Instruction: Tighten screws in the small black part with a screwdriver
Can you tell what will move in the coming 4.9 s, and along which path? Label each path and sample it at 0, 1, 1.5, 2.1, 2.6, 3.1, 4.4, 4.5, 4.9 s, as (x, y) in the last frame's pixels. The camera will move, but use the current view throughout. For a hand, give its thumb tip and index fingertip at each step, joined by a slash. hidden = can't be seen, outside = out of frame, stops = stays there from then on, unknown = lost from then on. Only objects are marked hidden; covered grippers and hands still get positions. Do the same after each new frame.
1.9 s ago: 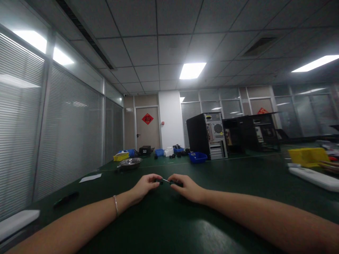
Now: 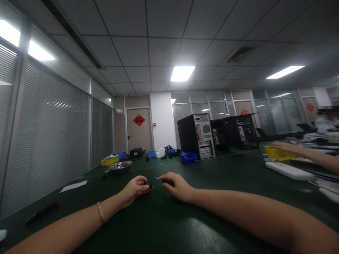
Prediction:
small green-handled screwdriver: (167, 181) (166, 186) (165, 187) (163, 188) (162, 185) (122, 225) (166, 171) (166, 173) (164, 176)
tiny green circuit board: hidden hidden hidden hidden (120, 228) hidden (153, 183) stops
left hand: (149, 186)/(147, 181) (150, 182)/(154, 183) (151, 187)/(154, 184) (149, 187)/(152, 185) (149, 185)/(152, 184) (150, 187)/(151, 182) (150, 188)/(154, 179) stops
right hand: (165, 185)/(159, 179) (165, 189)/(157, 183) (165, 191)/(155, 185) (163, 194)/(153, 186) (160, 191)/(156, 186) (123, 236)/(118, 229) (158, 177)/(160, 173) (159, 177)/(160, 174) (158, 183)/(158, 178)

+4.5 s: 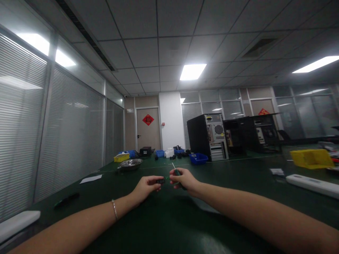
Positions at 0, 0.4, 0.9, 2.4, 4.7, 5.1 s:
small green-handled screwdriver: (177, 173) (175, 176) (174, 169) (169, 177) (170, 179) (169, 182)
small black part: (158, 182) (160, 182) (163, 183) (163, 183) (99, 167) (107, 166)
left hand: (161, 186)/(164, 178) (161, 187)/(164, 178) (162, 185)/(162, 181) (163, 188)/(167, 182) (98, 164)/(99, 166) (107, 163)/(109, 167)
right hand: (170, 177)/(171, 173) (168, 182)/(169, 177) (169, 178)/(167, 169) (166, 184)/(164, 176) (166, 185)/(165, 181) (166, 189)/(164, 185)

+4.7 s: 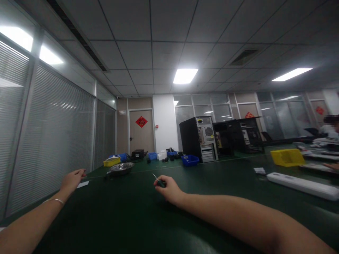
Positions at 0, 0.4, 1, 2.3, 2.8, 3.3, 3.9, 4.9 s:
small green-handled screwdriver: (160, 183) (159, 186) (163, 185) (160, 189) stops
small black part: (85, 174) (94, 171) (147, 192) (148, 189) (149, 190) (149, 190) (148, 190) (142, 185)
left hand: (84, 170)/(85, 172) (95, 169)/(97, 172) (150, 194)/(153, 188) (146, 187)/(149, 185) (146, 188)/(149, 185) (145, 190)/(149, 187) (146, 189)/(149, 186) (146, 186)/(145, 183)
right hand: (156, 189)/(155, 185) (156, 194)/(154, 189) (158, 187)/(155, 183) (157, 193)/(152, 187) (157, 194)/(153, 190) (156, 196)/(153, 192) (157, 197)/(153, 194) (155, 194)/(153, 191)

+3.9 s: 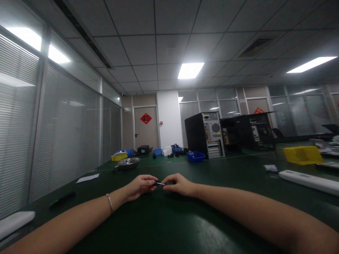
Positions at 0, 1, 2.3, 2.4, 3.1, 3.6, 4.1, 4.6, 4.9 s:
small black part: (156, 183) (150, 178) (157, 180) (157, 180) (156, 181) (152, 178) (156, 178) (157, 181) (157, 182)

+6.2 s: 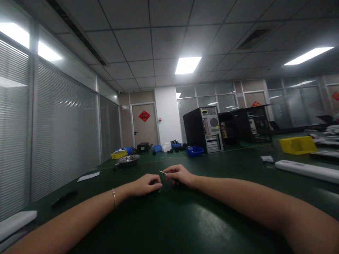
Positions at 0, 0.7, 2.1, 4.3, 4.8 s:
small black part: (158, 185) (155, 185) (158, 179) hidden (123, 161)
left hand: (162, 185)/(162, 188) (153, 193)/(159, 183) (161, 187)/(163, 174) unknown
right hand: (166, 176)/(162, 174) (161, 192)/(163, 182) (162, 179)/(161, 172) (164, 177)/(163, 172) (166, 175)/(167, 171)

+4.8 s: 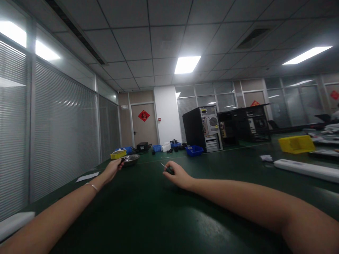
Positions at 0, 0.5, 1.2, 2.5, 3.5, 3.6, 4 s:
small green-handled screwdriver: (169, 170) (167, 174) (167, 177) (167, 179) (167, 178) stops
small black part: (122, 161) (154, 177) (156, 178) (156, 181) (153, 175) stops
left hand: (123, 160)/(125, 162) (155, 179)/(157, 176) (156, 181)/(158, 176) (154, 182)/(158, 178) (152, 178)/(154, 174) (152, 177)/(153, 173) (153, 175)/(154, 173)
right hand: (165, 175)/(166, 171) (165, 179)/(162, 174) (165, 182)/(161, 178) (164, 187)/(160, 181) (164, 185)/(161, 180) stops

